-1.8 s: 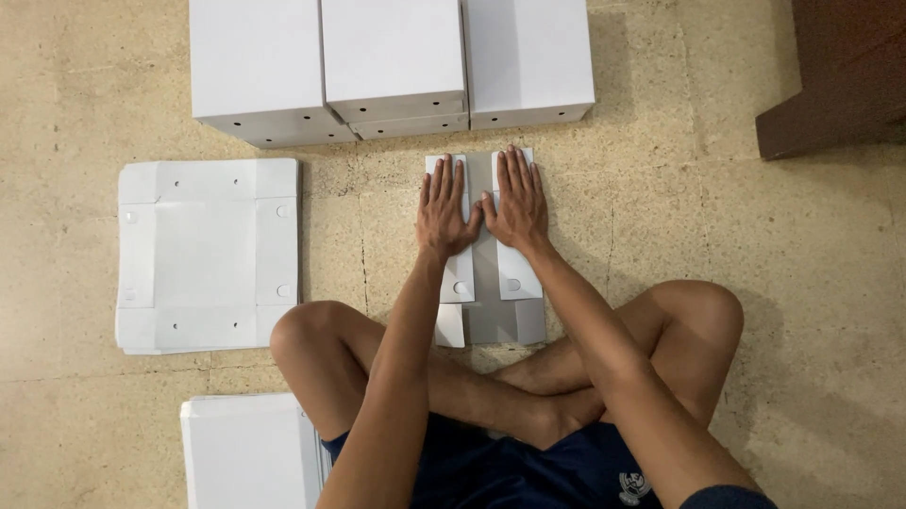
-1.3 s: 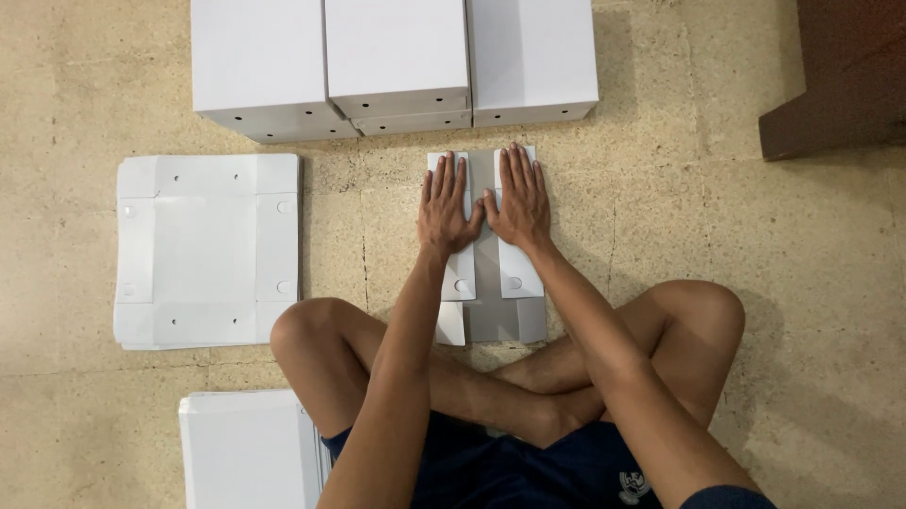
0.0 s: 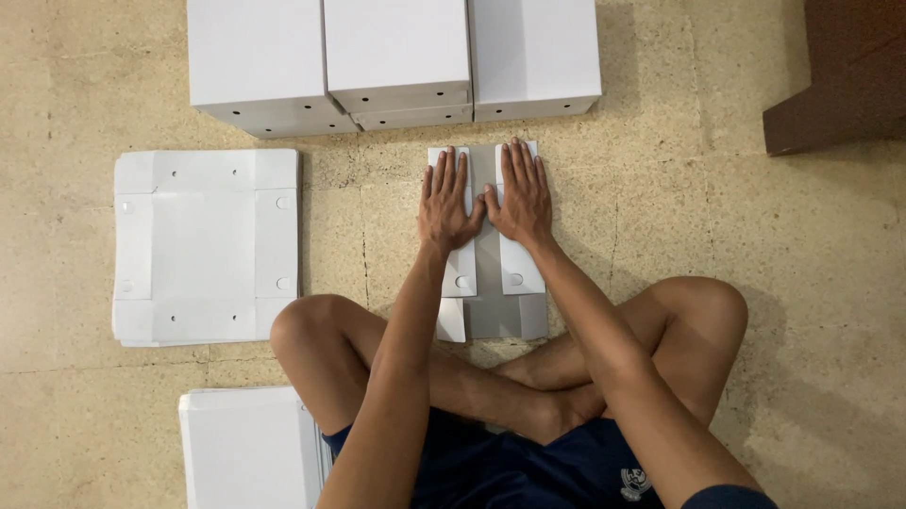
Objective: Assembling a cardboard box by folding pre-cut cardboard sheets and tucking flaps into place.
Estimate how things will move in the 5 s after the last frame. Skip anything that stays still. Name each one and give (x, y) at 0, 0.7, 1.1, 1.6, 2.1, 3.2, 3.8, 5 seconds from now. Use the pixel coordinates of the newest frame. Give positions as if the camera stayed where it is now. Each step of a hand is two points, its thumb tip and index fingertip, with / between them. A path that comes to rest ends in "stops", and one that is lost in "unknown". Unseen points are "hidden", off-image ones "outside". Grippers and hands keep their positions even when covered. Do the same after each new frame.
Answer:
white and grey folding cardboard box: (487, 242) (491, 238) (496, 240) (495, 254) (490, 263) (493, 261) (496, 264) (492, 270)
left hand: (485, 198)/(465, 155) (465, 183)/(448, 131) (446, 151)/(449, 136) (443, 198)/(435, 167) (432, 227)/(442, 178) (434, 205)/(437, 182) (544, 193)/(542, 194) (554, 212)/(545, 191)
right hand: (484, 189)/(502, 146) (518, 198)/(533, 151) (543, 185)/(553, 156) (522, 174)/(545, 163) (536, 218)/(531, 174) (543, 217)/(533, 185) (548, 176)/(538, 178) (550, 201)/(548, 185)

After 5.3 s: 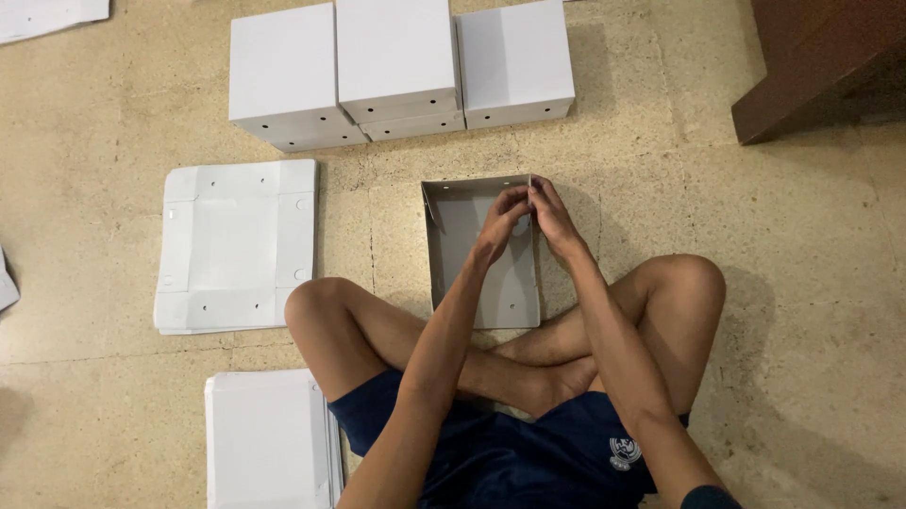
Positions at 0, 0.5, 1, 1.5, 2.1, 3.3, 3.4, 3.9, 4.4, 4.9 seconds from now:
white and grey folding cardboard box: (481, 254) (481, 255) (481, 255) (485, 254) (485, 254) (486, 249) (485, 248) (478, 249) (463, 248) (467, 246)
left hand: (537, 201)/(531, 185) (536, 203)/(530, 186) (536, 202)/(529, 189) (527, 202)/(529, 188) (528, 202)/(527, 188) (548, 230)/(546, 230) (553, 235)/(552, 236) (487, 318)/(493, 316) (442, 310)/(415, 316) (425, 309)/(414, 302)
right hand: (531, 186)/(529, 175) (531, 182)/(529, 174) (533, 185)/(528, 177) (544, 189)/(539, 201) (540, 190)/(538, 203) (545, 198)/(555, 195) (552, 210)/(556, 208) (556, 252)/(576, 218) (537, 284)/(546, 301) (529, 290)/(542, 309)

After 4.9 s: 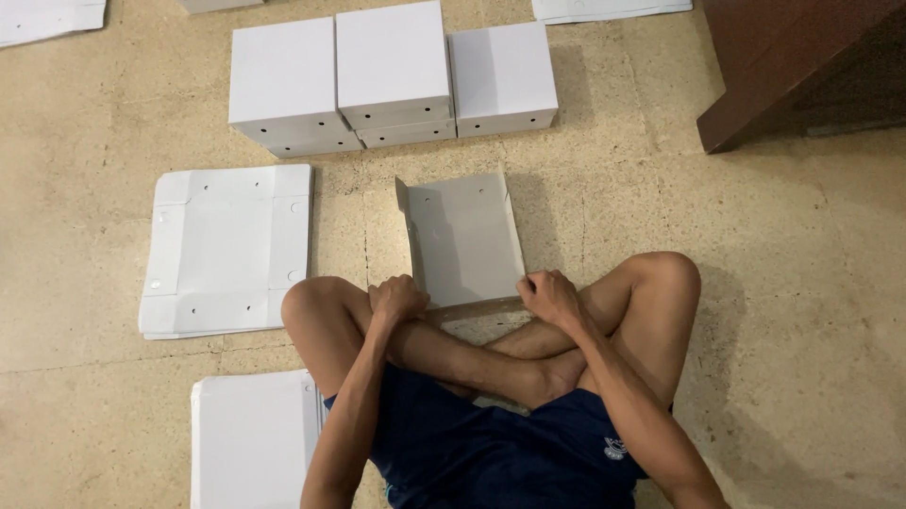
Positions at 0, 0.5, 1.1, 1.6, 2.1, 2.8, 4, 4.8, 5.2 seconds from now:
left hand: (422, 306)/(410, 300) (417, 289)/(408, 293) (411, 287)/(408, 297) (512, 286)/(503, 276) (526, 288)/(519, 279) (514, 280)/(511, 276) (518, 283)/(518, 272) (408, 275)/(404, 278) (426, 299)/(419, 304)
right hand: (523, 283)/(536, 301) (519, 272)/(535, 300) (515, 270)/(530, 301) (513, 268)/(527, 290) (506, 255)/(524, 260) (527, 267)/(531, 282) (523, 266)/(528, 284) (510, 277)/(523, 291) (520, 284)/(541, 288)

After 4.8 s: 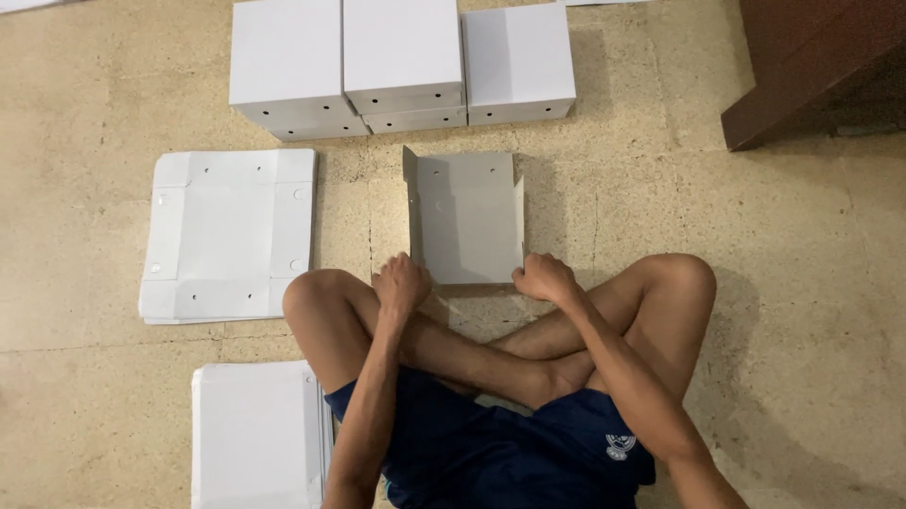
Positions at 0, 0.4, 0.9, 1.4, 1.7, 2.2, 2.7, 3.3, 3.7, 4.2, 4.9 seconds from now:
white and grey folding cardboard box: (464, 222) (478, 234) (478, 234) (478, 235) (477, 234) (481, 232) (491, 236) (492, 240) (492, 240) (494, 238) (490, 245)
left hand: (413, 267)/(409, 269) (430, 292)/(423, 297) (433, 287)/(422, 291) (431, 288)/(422, 293) (430, 285)/(422, 293) (441, 188)/(422, 178) (448, 196)/(451, 177) (463, 199)/(462, 203) (475, 192)/(467, 189) (472, 198)/(458, 181) (489, 202)/(462, 192)
right hand: (518, 273)/(531, 287) (528, 281)/(549, 285) (529, 279)/(549, 283) (532, 278)/(550, 287) (531, 275)/(550, 284) (509, 189)/(525, 176) (497, 189)/(512, 181) (496, 196)/(520, 179) (495, 190)/(522, 171) (494, 192)/(523, 168) (489, 203)/(519, 182)

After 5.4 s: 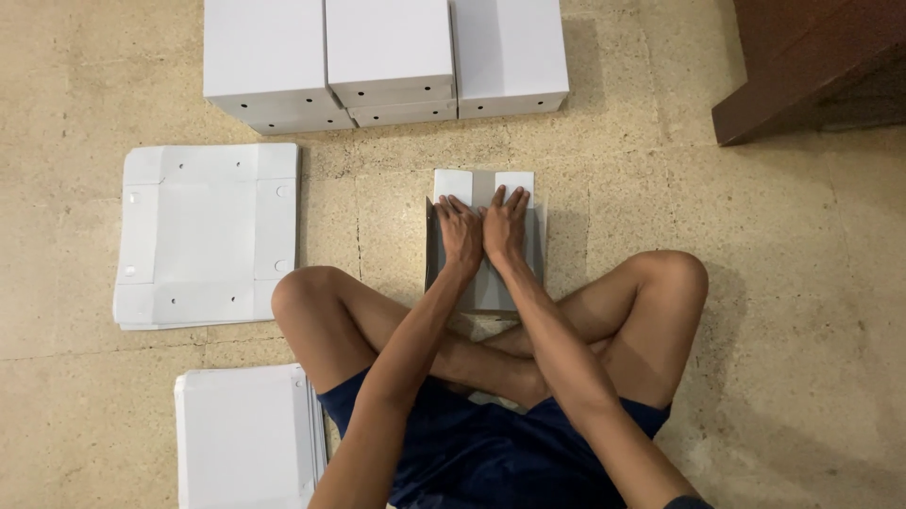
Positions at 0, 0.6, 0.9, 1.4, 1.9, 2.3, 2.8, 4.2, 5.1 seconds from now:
left hand: (481, 210)/(452, 199) (457, 164)/(448, 160) (450, 164)/(455, 164) (423, 213)/(418, 188) (420, 226)/(420, 196) (424, 226)/(431, 202) (423, 227)/(427, 205) (456, 221)/(462, 204) (533, 209)/(524, 209)
right hand: (479, 209)/(504, 189) (515, 162)/(540, 154) (513, 174)/(524, 181) (514, 194)/(520, 173) (521, 215)/(511, 183) (519, 224)/(506, 195) (522, 222)/(507, 197) (524, 233)/(508, 200) (531, 184)/(517, 178)

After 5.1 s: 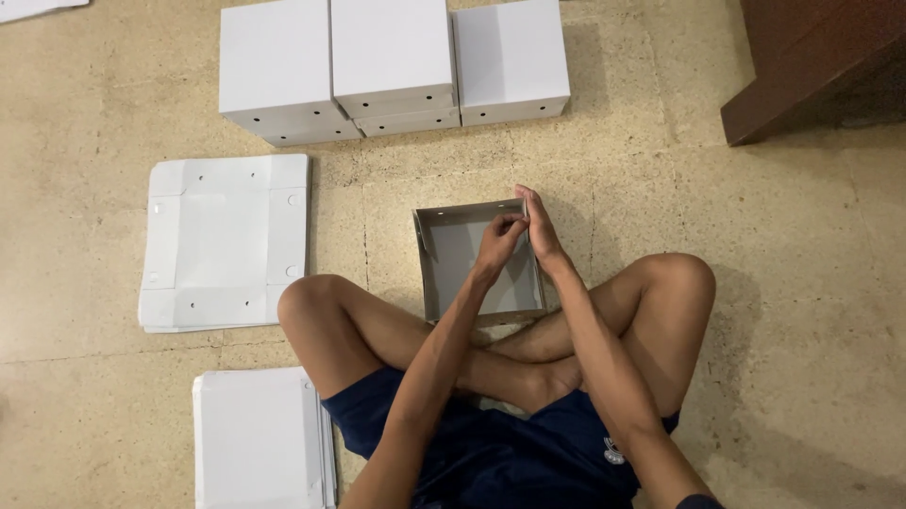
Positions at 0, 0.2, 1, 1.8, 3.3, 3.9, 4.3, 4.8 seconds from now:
right hand: (528, 190)/(516, 184) (530, 197)/(520, 189) (536, 202)/(530, 205) (536, 209)/(533, 223) (528, 211)/(524, 235) (529, 208)/(520, 212) (528, 205)/(519, 214) (526, 204)/(522, 219)

